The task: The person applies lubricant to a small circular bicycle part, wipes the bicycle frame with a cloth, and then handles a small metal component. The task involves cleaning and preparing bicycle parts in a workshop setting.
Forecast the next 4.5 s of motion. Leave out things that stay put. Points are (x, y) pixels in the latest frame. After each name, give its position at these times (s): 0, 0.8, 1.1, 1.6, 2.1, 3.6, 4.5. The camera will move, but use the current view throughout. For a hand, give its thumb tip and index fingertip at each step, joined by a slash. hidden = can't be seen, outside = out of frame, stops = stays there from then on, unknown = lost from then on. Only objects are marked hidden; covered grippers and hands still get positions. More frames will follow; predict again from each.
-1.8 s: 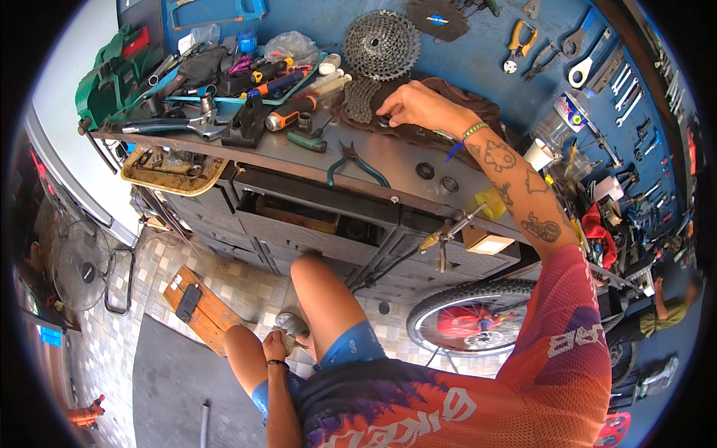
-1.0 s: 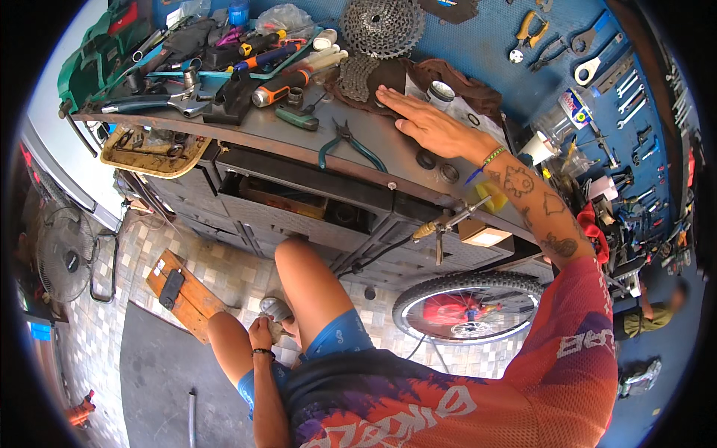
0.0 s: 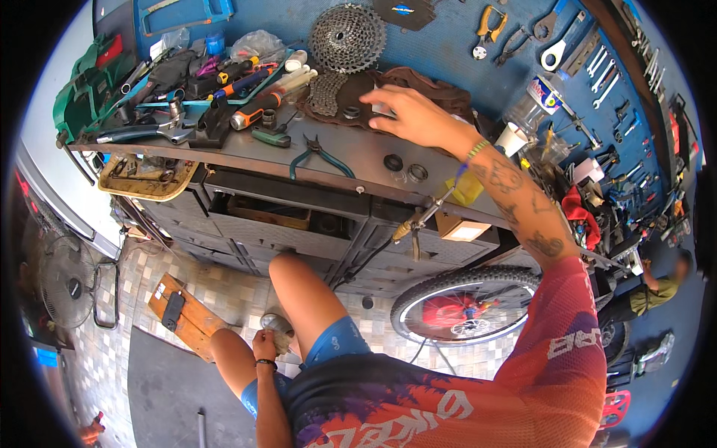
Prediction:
silver ring bearing: (352, 112) (349, 109) (350, 111) (345, 116) (350, 134) (344, 153) (334, 148)
dirty beige rag: (279, 342) (291, 99) stops
left hand: (268, 329)/(271, 332) (342, 123)/(331, 108) (348, 121)/(345, 118) (342, 131)/(339, 126) (357, 155)/(344, 137) (341, 169)/(341, 149) (358, 167)/(345, 147)
right hand: (376, 126)/(368, 105) (352, 114)/(347, 106) (359, 109)/(347, 103) (352, 117)/(344, 113) (371, 138)/(364, 124) (364, 149)/(366, 132) (372, 142)/(378, 129)

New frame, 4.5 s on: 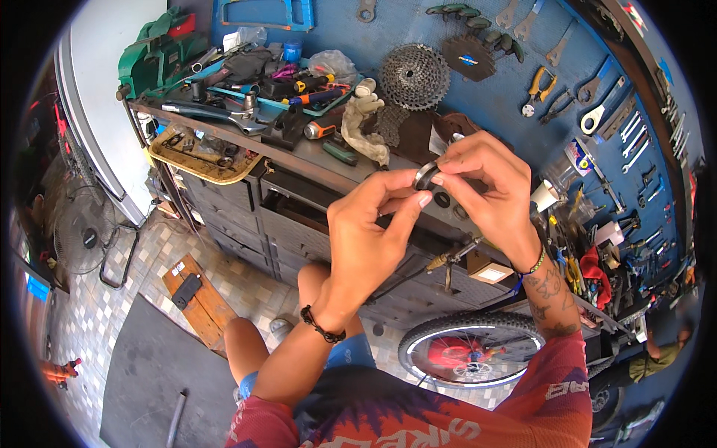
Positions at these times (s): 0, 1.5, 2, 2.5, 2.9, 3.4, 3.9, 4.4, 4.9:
silver ring bearing: (426, 176) (434, 148) (423, 152) stops
black round bearing cap: (441, 198) (441, 198) (441, 198) (465, 197) (477, 207) (463, 206) (396, 251) (349, 299) (354, 304)
dark metal ring bearing: (460, 209) (460, 209) (460, 209) (460, 209) (459, 212) (453, 205) (388, 245) (344, 297) (350, 304)
left hand: (424, 196)/(417, 177) (357, 157)/(345, 141) (354, 178)/(356, 165) (416, 185)/(421, 178) (414, 191)/(419, 186) (431, 219)/(430, 219) (376, 243)/(391, 248) (343, 310)/(343, 286) (357, 323)/(345, 294)
right hand: (440, 178)/(448, 168) (425, 140)/(426, 141) (444, 181)/(446, 173) (460, 204)/(457, 193) (463, 224)/(464, 213) (457, 219)/(464, 209) (402, 267)/(406, 256) (353, 315)/(359, 307) (353, 317)/(360, 315)

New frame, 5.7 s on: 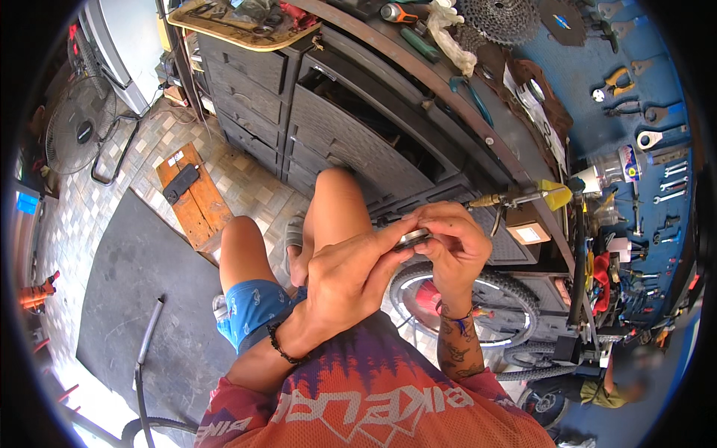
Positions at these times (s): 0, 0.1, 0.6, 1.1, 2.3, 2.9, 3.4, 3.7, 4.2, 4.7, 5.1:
black round bearing cap: (414, 241) (415, 240) (409, 244) (535, 81) hidden hidden hidden hidden hidden hidden hidden
dark metal ring bearing: (412, 236) (413, 235) (409, 239) (536, 78) hidden hidden hidden hidden hidden hidden hidden
left hand: (404, 253)/(406, 216) (406, 254)/(409, 219) (401, 253)/(402, 234) (357, 236)/(357, 204) (289, 245)/(295, 240) (264, 248)/(270, 243) (267, 248)/(271, 243) (264, 248)/(269, 245) (255, 256)/(261, 252) (273, 247)/(277, 243) (265, 253)/(271, 250)
right hand: (412, 246)/(420, 223) (414, 247)/(422, 224) (411, 253)/(420, 237) (546, 93)/(545, 85) (535, 124)/(543, 124) (540, 134)/(542, 131) (538, 137)/(540, 138) (548, 115)/(550, 113) (487, 58)/(487, 53) (511, 100)/(510, 97) (509, 107)/(509, 105)

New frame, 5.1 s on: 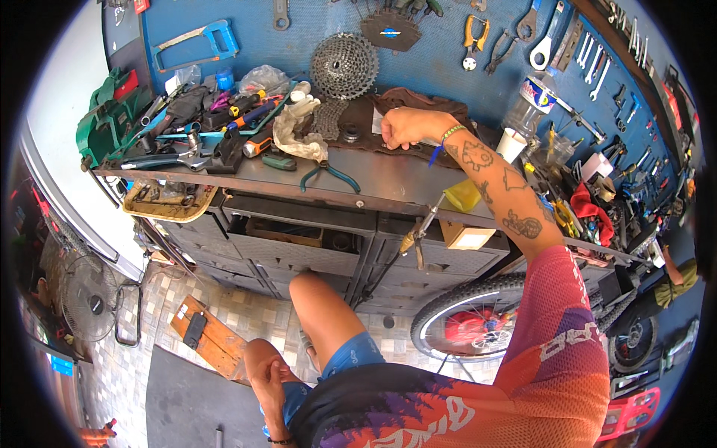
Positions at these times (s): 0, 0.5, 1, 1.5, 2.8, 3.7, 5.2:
small open grease tin: (401, 123) (401, 123) (401, 123) (378, 107) (331, 111) stops
yellow squeeze bottle: (463, 196) (463, 196) (463, 196) (463, 196) (471, 191) (563, 209) (554, 213)
black-handled hammer: hidden hidden hidden hidden (557, 240) (557, 240) (648, 104)
left hand: (275, 363)/(279, 359) (271, 364)/(274, 360) (267, 370)/(271, 366) (272, 365)/(274, 361) (287, 334)/(289, 329) (282, 349)/(283, 345) (271, 353)/(273, 348)
right hand: (393, 147)/(394, 144) (369, 124)/(370, 121) (363, 103)/(363, 97) (379, 116)/(374, 94) (487, 200)/(472, 173) (549, 201)/(565, 199) (657, 89)/(653, 85)

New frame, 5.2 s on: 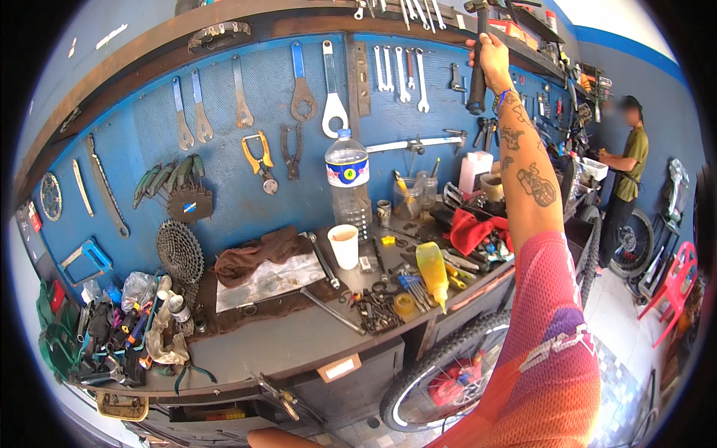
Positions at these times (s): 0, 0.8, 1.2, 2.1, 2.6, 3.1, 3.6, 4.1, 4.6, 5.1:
left hand: outside outside outside outside/(253, 446) outside outside outside outside unknown
right hand: (480, 34)/(473, 35) (425, 119)/(434, 108) (357, 241)/(371, 241) (408, 94)/(413, 96) outside outside outside (207, 170)/(196, 154) unknown

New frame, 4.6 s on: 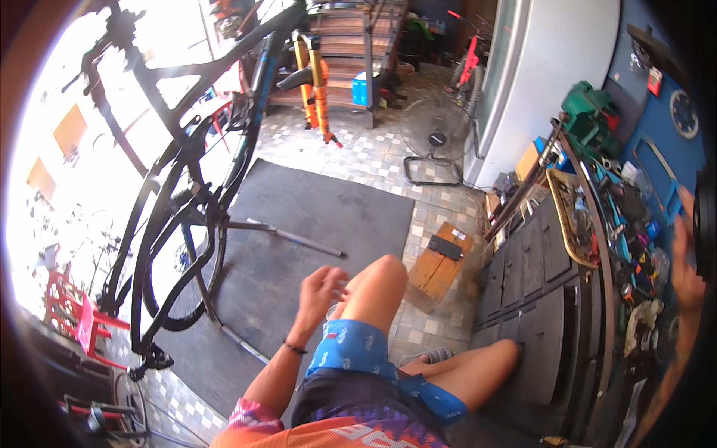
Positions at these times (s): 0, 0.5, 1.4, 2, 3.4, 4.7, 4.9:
brown cloth: (646, 399) (646, 399) (646, 399) (645, 393) hidden (439, 323) (407, 297)
left hand: (320, 277)/(328, 282) (325, 276)/(331, 278) (468, 315)/(470, 320) (492, 317)/(489, 324) unknown
right hand: (649, 191)/(651, 161) (425, 166)/(439, 147) unknown

